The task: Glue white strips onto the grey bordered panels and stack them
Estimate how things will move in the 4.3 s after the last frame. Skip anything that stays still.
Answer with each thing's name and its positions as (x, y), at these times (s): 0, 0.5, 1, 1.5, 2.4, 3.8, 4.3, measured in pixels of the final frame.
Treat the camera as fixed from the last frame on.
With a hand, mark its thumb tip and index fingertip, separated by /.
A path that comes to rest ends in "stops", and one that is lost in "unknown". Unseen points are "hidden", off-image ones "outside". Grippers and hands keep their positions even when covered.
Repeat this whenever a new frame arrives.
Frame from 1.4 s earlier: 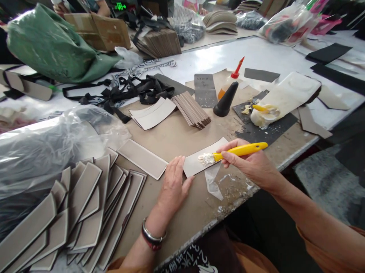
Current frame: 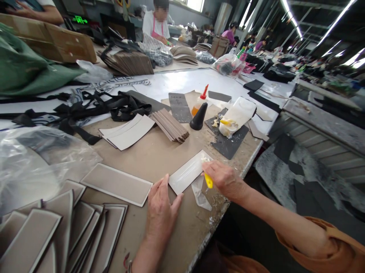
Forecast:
yellow glue brush: (207, 174) (206, 177) (201, 177) (199, 176) (223, 157) (201, 207) (220, 167)
right hand: (205, 173)/(199, 171) (203, 178)/(196, 175) (199, 176)/(193, 174) (190, 179)/(187, 179) (220, 156)/(218, 157) (193, 210)/(186, 212) (214, 171)/(210, 169)

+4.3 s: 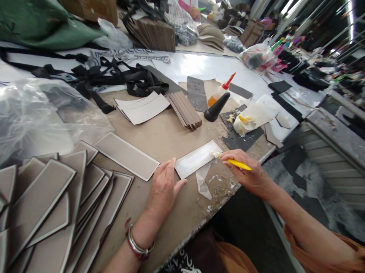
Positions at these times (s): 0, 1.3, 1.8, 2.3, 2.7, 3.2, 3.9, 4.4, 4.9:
yellow glue brush: (233, 162) (175, 113) (194, 103) (203, 108) (203, 108) (203, 106) (219, 114) (201, 148) (210, 145)
white dark-edged panel: (197, 159) (198, 159) (198, 158) (199, 159) (199, 159) (199, 160) (199, 159) (192, 164) (193, 164)
grey-brown card strip: hidden hidden hidden hidden hidden hidden (196, 101) (184, 147) (192, 149)
left hand: (184, 179)/(177, 159) (178, 181)/(175, 160) (178, 182)/(174, 158) (176, 181)/(174, 159) (176, 180)/(174, 159) (176, 180)/(174, 160) (176, 179)/(173, 158) (178, 179)/(175, 159) (179, 179)/(174, 156)
right hand: (225, 164)/(222, 161) (172, 117)/(175, 118) (187, 106)/(193, 109) (191, 110)/(200, 113) (195, 109)/(200, 114) (200, 108)/(201, 112) (213, 113)/(212, 116) (199, 154)/(199, 147) (205, 155)/(200, 144)

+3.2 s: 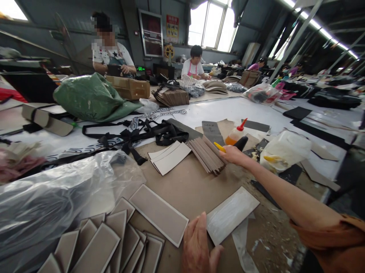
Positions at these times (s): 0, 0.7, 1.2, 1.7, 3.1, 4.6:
yellow glue brush: (222, 149) (244, 162) (232, 199) (242, 197) (244, 212) (241, 214)
white dark-edged panel: (232, 215) (232, 215) (225, 223) (227, 224) (225, 223) (223, 224)
grey-brown card strip: hidden (217, 151) (212, 197) (221, 201) (224, 221) (222, 222)
left hand: (209, 245)/(204, 216) (208, 243)/(203, 214) (212, 243)/(206, 216) (213, 245)/(204, 213) (214, 246)/(205, 214) (215, 246)/(215, 230)
right hand: (219, 151)/(221, 154) (237, 162)/(236, 163) (230, 207)/(228, 197) (239, 210)/(229, 194) (243, 220)/(233, 207) (243, 221)/(233, 209)

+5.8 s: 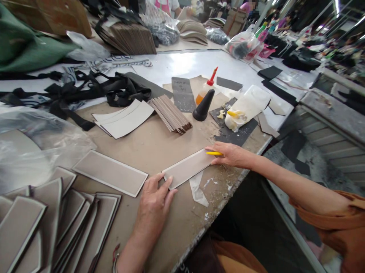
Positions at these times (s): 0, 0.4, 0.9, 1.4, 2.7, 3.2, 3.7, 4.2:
yellow glue brush: (219, 154) (216, 153) (212, 155) (211, 155) (186, 147) (180, 133) (174, 136) (168, 140)
white dark-edged panel: (188, 168) (188, 167) (191, 166) (196, 175) (173, 170) (169, 169) (165, 176) (165, 179)
grey-brown card strip: (188, 168) (188, 167) (191, 165) (196, 175) (173, 170) (169, 169) (165, 176) (165, 179)
left hand: (173, 188)/(172, 178) (175, 187)/(172, 178) (182, 176)/(174, 173) (198, 181)/(189, 182) (171, 164)/(175, 155) (168, 164)/(173, 156) (160, 159)/(167, 154) (158, 158)/(166, 153)
right hand: (211, 162)/(204, 149) (211, 161)/(204, 151) (212, 162)/(206, 154) (213, 162)/(203, 154) (169, 153)/(182, 157) (159, 137)/(173, 146) (154, 138)/(169, 151) (148, 144)/(165, 151)

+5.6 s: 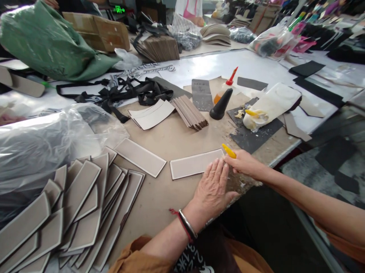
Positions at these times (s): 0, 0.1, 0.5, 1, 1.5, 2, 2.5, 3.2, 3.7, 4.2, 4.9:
yellow glue brush: (232, 154) (230, 155) (226, 158) (228, 157) (227, 137) (209, 138) (203, 130) (201, 143) (201, 155) (220, 142) (197, 140)
white dark-edged panel: (197, 165) (196, 165) (194, 164) (197, 162) (201, 174) (197, 164) (190, 161) (178, 153) (174, 149) (189, 144) (188, 140)
grey-brown card strip: (197, 165) (196, 165) (194, 164) (197, 162) (200, 174) (197, 165) (191, 162) (179, 154) (174, 150) (189, 144) (188, 140)
left hand: (239, 195)/(229, 165) (238, 196)/(228, 166) (230, 189)/(220, 165) (204, 169)/(198, 154) (209, 157)/(206, 164) (199, 148)/(197, 156) (186, 141)/(196, 148) (172, 138)/(178, 139) (163, 137)/(171, 136) (163, 137)/(168, 135) (174, 139)/(179, 139)
right hand: (224, 157)/(228, 165) (224, 159)/(227, 167) (220, 161)/(223, 168) (221, 161)/(224, 167) (215, 142)/(221, 147) (199, 140)/(205, 146) (190, 135)/(196, 142) (192, 146)/(195, 151) (191, 161)/(198, 164) (211, 147)/(215, 151) (188, 146)/(188, 136)

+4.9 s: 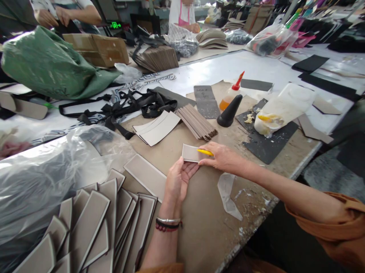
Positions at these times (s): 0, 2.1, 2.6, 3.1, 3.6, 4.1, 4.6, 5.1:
yellow glue brush: (209, 153) (231, 153) (236, 155) (242, 150) (287, 168) (272, 162) (239, 198) (234, 215)
white dark-edged panel: (200, 155) hidden hidden (222, 176) stops
grey-brown card strip: (198, 154) (230, 144) (225, 149) (220, 158) (222, 155) stops
right hand: (200, 161)/(199, 150) (233, 148)/(225, 151) (226, 151)/(229, 153) (240, 146)/(238, 146) (277, 160)/(258, 165) (256, 160)/(257, 161) (236, 193)/(230, 187) (228, 210)/(220, 204)

